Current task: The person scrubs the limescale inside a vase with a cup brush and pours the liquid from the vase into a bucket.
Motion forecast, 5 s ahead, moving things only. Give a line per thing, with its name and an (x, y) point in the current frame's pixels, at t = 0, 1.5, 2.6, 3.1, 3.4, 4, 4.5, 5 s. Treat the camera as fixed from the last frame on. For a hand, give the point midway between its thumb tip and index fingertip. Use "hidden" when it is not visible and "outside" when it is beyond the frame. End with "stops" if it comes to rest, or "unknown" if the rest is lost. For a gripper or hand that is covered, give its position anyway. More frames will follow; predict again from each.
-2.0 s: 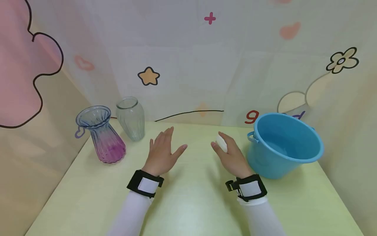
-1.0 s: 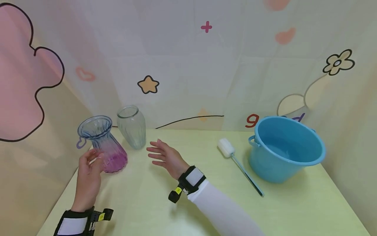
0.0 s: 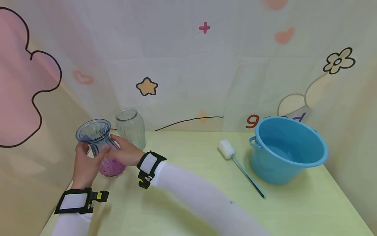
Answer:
blue and pink glass vase: (103, 147) (103, 150) (138, 161) (163, 167) (181, 170) (210, 185) (217, 195) (217, 200)
left hand: (106, 139) (108, 143) (141, 153) (168, 158) (185, 162) (211, 178) (217, 188) (217, 193)
right hand: (116, 142) (107, 142) (135, 149) (161, 152) (179, 156) (207, 169) (214, 180) (213, 186)

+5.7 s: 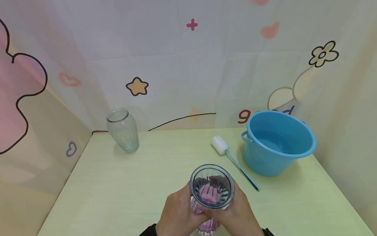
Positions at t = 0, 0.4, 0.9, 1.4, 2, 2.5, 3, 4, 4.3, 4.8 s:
left hand: (211, 191) (211, 192) (220, 194) (219, 195) (218, 194) (219, 192) stops
right hand: (207, 183) (208, 184) (209, 185) (210, 185) (213, 186) (224, 188) (240, 177) (246, 176) (247, 178) (250, 171)

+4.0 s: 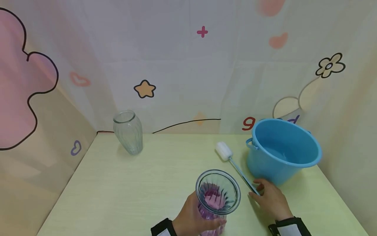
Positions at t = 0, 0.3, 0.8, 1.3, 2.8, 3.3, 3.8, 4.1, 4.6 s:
white sponge cup brush with blue handle: (239, 169) (238, 169) (241, 167) (246, 166) (282, 176) (290, 172) (268, 183) (251, 191) (243, 187)
right hand: (250, 183) (250, 185) (254, 178) (265, 167) (328, 158) (365, 167) unknown

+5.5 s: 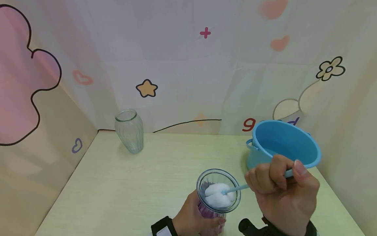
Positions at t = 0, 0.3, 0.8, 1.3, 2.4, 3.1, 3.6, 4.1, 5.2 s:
white sponge cup brush with blue handle: (240, 187) (237, 188) (237, 189) (222, 200) (222, 198) (221, 198) (222, 197) (232, 193) (221, 198)
right hand: (281, 172) (274, 172) (273, 174) (241, 175) (227, 175) (235, 177) (245, 178) (269, 176) (227, 189)

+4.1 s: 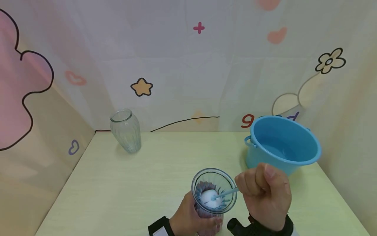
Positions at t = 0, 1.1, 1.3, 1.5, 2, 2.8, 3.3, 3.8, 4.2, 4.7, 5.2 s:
white sponge cup brush with blue handle: (226, 193) (215, 199) (212, 199) (210, 201) (217, 197) (227, 192) (223, 195) (219, 198) (215, 202) (215, 201) (223, 196)
right hand: (264, 176) (221, 189) (218, 191) (215, 191) (227, 182) (258, 167) (245, 173) (234, 176) (223, 182) (228, 182) (248, 175)

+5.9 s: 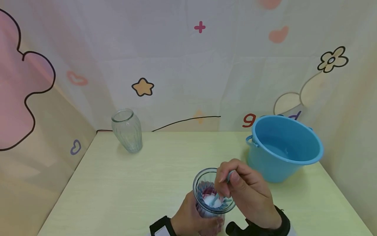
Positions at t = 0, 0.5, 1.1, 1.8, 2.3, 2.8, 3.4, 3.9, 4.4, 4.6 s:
right hand: (227, 172) (221, 173) (211, 179) (236, 173) (227, 172) (215, 178) (216, 180) (240, 181) (228, 181) (215, 181)

